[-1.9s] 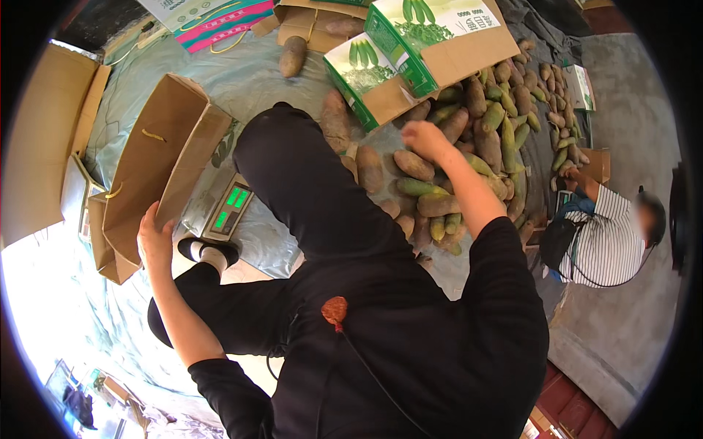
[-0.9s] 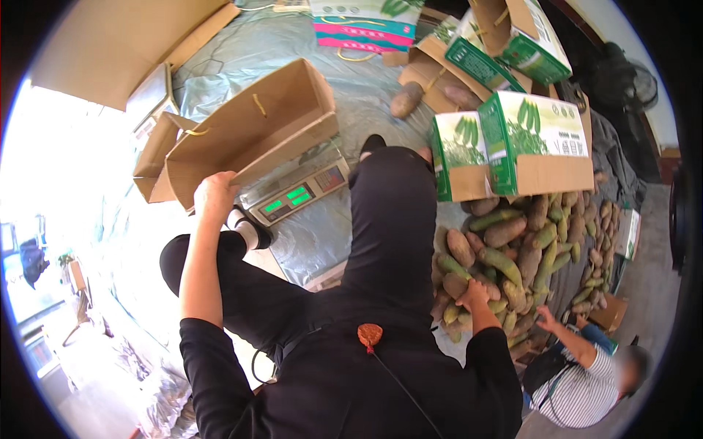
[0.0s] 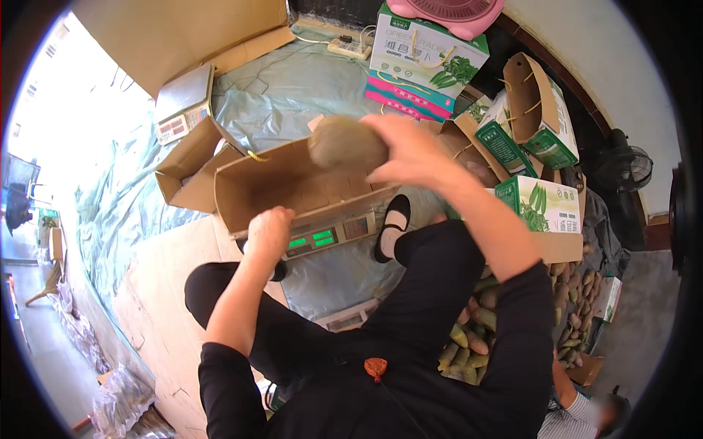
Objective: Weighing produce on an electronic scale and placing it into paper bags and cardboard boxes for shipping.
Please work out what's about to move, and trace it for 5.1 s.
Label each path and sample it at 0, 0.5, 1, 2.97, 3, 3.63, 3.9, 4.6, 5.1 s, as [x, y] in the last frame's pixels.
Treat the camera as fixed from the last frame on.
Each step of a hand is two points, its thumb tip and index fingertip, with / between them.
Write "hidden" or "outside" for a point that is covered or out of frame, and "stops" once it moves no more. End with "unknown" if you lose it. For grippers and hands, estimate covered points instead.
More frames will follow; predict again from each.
open cardboard gift box with yellow handles: [302, 184] [308, 181] [311, 184] [316, 180] [316, 180] [302, 197] [321, 182] [315, 183] [312, 179]
thick brown radish: [347, 146] [273, 205] hidden hidden hidden hidden hidden hidden hidden
curved dark green radish: [497, 323] [497, 323] hidden [471, 293] [471, 288] [340, 141] [290, 184] hidden hidden
green radish with thin root: [458, 335] [458, 335] [458, 335] [458, 335] [458, 335] [458, 335] [458, 335] [458, 335] [449, 323]
right hand: [374, 174]/[362, 125] [302, 220]/[291, 205] [326, 193]/[310, 167] [472, 309]/[482, 292] [471, 304]/[481, 286] [369, 166]/[364, 119] [306, 186]/[299, 172] [488, 246]/[491, 239] [452, 323]/[452, 319]

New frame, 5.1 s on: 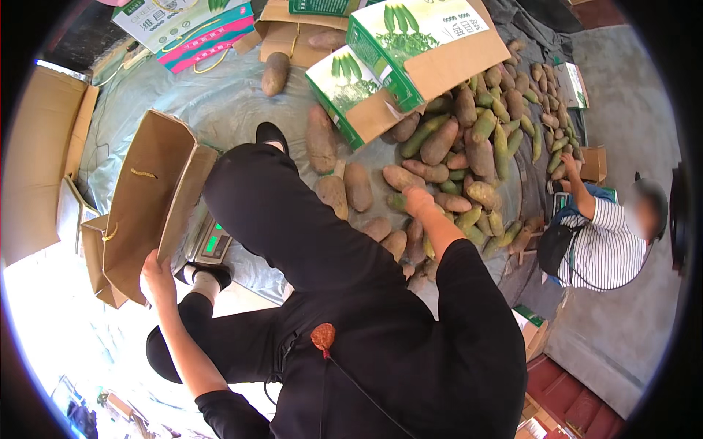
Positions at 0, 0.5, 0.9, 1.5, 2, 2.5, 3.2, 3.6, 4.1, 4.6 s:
green radish with thin root: [404, 203] [425, 206] [425, 205] [357, 122] [119, 150] [145, 210] [158, 203] stops
reddish brown radish: [402, 178] [402, 178] [402, 178] [402, 178] [402, 178] [402, 178] [402, 178] [388, 181] [391, 185] [391, 194]
right hand: [409, 199]/[407, 195] [394, 206]/[390, 201] [398, 206]/[394, 200] [379, 133]/[383, 97] [113, 171]/[83, 136] [141, 225]/[122, 223] [288, 123]/[280, 117] [391, 174]/[392, 167] [395, 197]/[398, 165] [388, 205]/[393, 184]

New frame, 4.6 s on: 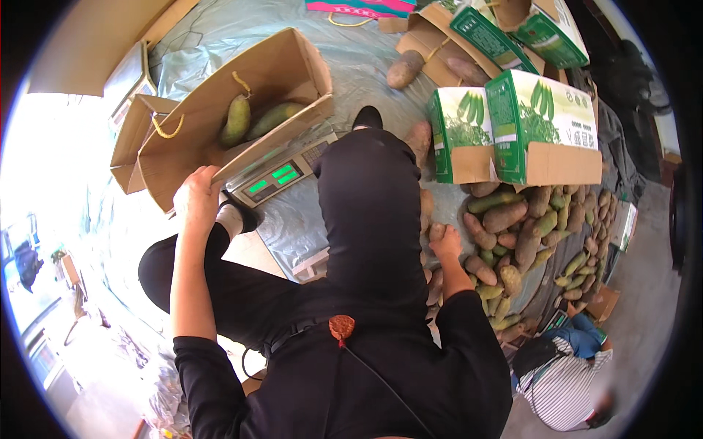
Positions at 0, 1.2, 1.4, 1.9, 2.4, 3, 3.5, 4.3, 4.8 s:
reddish brown radish: [438, 234] [276, 101] stops
long green radish: [468, 297] [468, 297] [468, 297] [468, 286] [465, 289] [479, 212] [232, 115] hidden hidden
left hand: [217, 183]/[218, 172] [216, 176]/[216, 162] [214, 173]/[213, 161] [208, 168]/[202, 157] [212, 177]/[208, 161] [208, 185]/[206, 172] [202, 185]/[200, 175] [192, 180]/[189, 168] [190, 179]/[185, 164]
right hand: [433, 243]/[447, 227] [311, 100]/[307, 60] [438, 162]/[441, 141] [467, 284]/[480, 285] [464, 292]/[463, 297] [499, 242]/[494, 226] [286, 92]/[286, 67] [457, 252]/[459, 250] [439, 292]/[444, 296]

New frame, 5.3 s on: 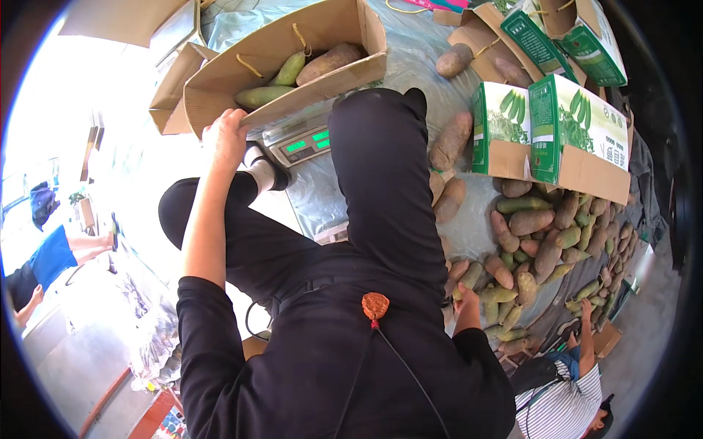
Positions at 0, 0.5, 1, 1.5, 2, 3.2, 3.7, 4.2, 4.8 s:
grey-green radish with yellow tip: [468, 280] [488, 183] [310, 28] [291, 63] stops
long brown radish: [455, 275] [455, 275] [455, 275] [455, 275] [455, 275] [455, 275] [461, 278] [461, 276] [472, 258]
left hand: [245, 126]/[243, 118] [251, 126]/[253, 117] [253, 122]/[253, 112] [262, 118]/[254, 101] [262, 121]/[252, 104] [244, 119]/[234, 104] [261, 112]/[246, 100] [255, 123]/[240, 110] [252, 127]/[243, 111]
right hand: [460, 284]/[462, 288] [481, 214]/[487, 201] [364, 40]/outside [475, 205]/[478, 199] [460, 244]/[462, 239] [462, 278]/[466, 280] [458, 278]/[465, 269] [457, 275]/[464, 263] [474, 260]/[489, 246]

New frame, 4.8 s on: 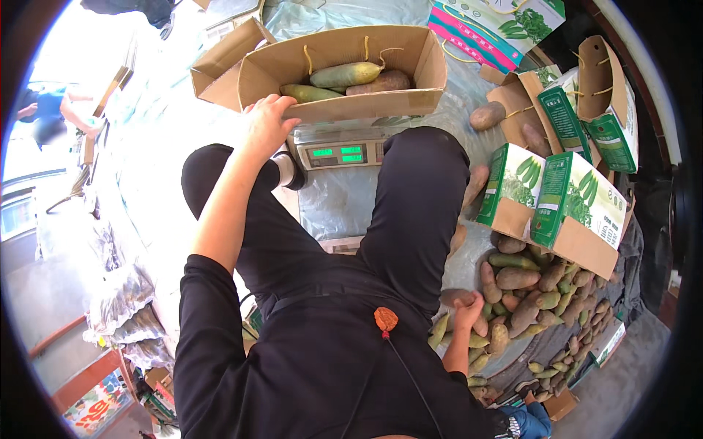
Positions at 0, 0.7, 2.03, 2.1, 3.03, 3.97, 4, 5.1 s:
open cardboard gift box with yellow handles: [343, 77] [339, 75] [336, 75] [337, 75] [334, 71] [342, 77] [342, 78] [170, 173]
long brown radish: [457, 299] [422, 47] [349, 93] stops
left hand: [296, 121]/[292, 103] [300, 117]/[297, 103] [295, 108]/[291, 94] [295, 108]/[291, 94] [281, 104]/[276, 90] [259, 84]/[243, 98] [263, 85]/[245, 99] [159, 223]/[164, 227]
right hand: [457, 302]/[474, 292] [445, 57]/[460, 26] [482, 59]/[489, 47] [480, 60]/[485, 49] [459, 58]/[463, 61] [442, 62]/[465, 76] [441, 62]/[465, 76] [230, 101]/[240, 96]

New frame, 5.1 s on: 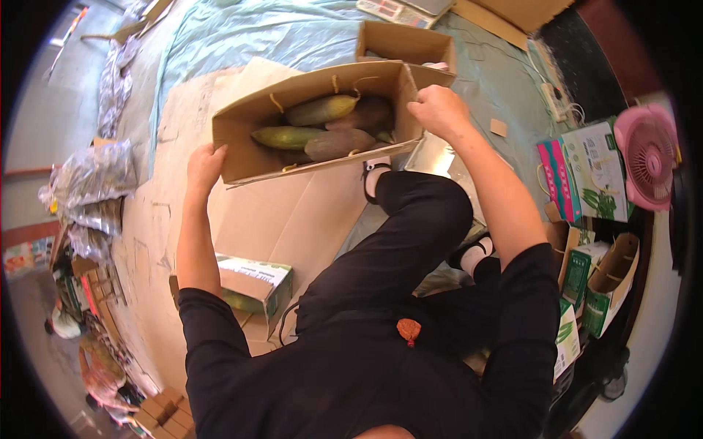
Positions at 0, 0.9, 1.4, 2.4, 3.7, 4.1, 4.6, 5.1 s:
open cardboard gift box with yellow handles: [316, 123] [266, 204] [254, 212] [317, 293] stops
green and white printed gift box: [567, 338] [567, 338] [567, 338] [567, 338] [546, 344] [548, 346] [580, 362] [595, 210]
left hand: [224, 146]/[222, 152] [267, 252]/[264, 234] [227, 250]/[233, 249] [262, 147]/[272, 134] [463, 178]/[468, 173] [460, 178]/[463, 174] [470, 182]/[475, 177] [475, 185]/[480, 179]
right hand: [416, 107]/[422, 107] [444, 113]/[448, 117] [509, 193]/[512, 193] [498, 199]/[502, 196] [526, 377]/[519, 369] [539, 367]/[538, 364] [563, 390]/[567, 387] [582, 269]/[587, 259]

